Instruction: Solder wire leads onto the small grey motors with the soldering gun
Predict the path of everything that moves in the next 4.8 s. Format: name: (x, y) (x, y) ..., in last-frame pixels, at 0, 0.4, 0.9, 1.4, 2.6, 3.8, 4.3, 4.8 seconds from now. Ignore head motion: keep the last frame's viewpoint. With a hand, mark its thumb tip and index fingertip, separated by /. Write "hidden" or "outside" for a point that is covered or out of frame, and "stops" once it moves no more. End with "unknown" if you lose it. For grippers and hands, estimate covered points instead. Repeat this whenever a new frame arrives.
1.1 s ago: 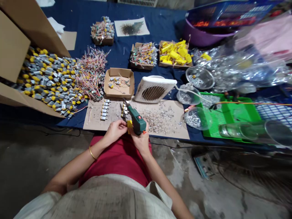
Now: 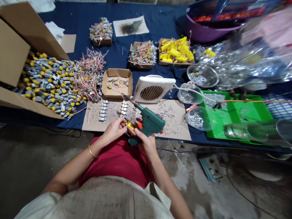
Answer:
green soldering gun: (151, 121) (151, 121) (150, 120) (154, 121) (211, 80) (208, 81) stops
right hand: (135, 128)/(139, 121) (136, 127)/(139, 120) (134, 128)/(136, 123) (137, 128)/(141, 121) (223, 65)/(223, 63) (130, 125)/(127, 124) (130, 124)/(128, 126) (128, 126)/(127, 124)

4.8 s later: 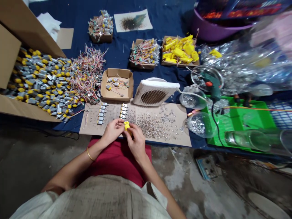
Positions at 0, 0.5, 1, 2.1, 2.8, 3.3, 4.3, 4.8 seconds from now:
right hand: (126, 132)/(126, 130) (126, 133)/(125, 129) (127, 131)/(125, 128) (128, 132)/(125, 127) (127, 129)/(124, 124) stops

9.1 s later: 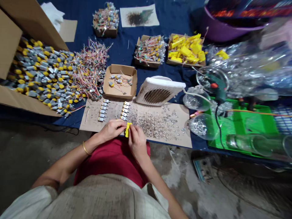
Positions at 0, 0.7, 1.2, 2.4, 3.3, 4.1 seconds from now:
green soldering gun: (219, 88) (219, 88) (219, 88) (219, 88) (223, 88) (214, 149)
right hand: (130, 131)/(128, 124) (129, 131)/(128, 124) (130, 132)/(128, 125) (137, 133)/(135, 127) (222, 81)/(226, 85) (212, 152)/(199, 144)

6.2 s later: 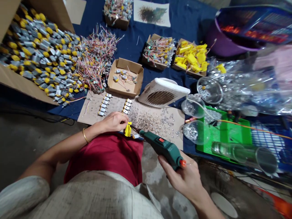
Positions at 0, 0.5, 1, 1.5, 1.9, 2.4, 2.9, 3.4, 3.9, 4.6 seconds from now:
green soldering gun: (165, 149) (162, 147) (158, 147) (153, 143) (167, 144) (164, 146) (160, 144) (156, 141) (156, 141) (177, 150)
right hand: (161, 155)/(160, 153) (159, 154)/(159, 155) (157, 154)/(156, 152) (155, 153)/(151, 142) (165, 154)/(163, 150) (161, 154)/(162, 154) (158, 152)/(160, 154) (156, 150)/(157, 150) (156, 151)/(159, 152) (168, 157)/(172, 163)

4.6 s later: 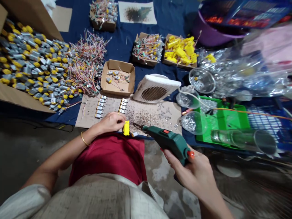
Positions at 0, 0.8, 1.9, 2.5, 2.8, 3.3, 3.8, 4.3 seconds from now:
green soldering gun: (170, 141) (156, 128) (146, 126) (146, 126) (146, 126) (146, 125) (166, 136) (166, 145)
right hand: (165, 150)/(170, 156) (166, 125)/(155, 121) (153, 122)/(144, 119) (153, 123)/(145, 119) (153, 122)/(145, 119) (153, 122)/(145, 120) (170, 137)/(159, 137) (160, 153)/(161, 158)

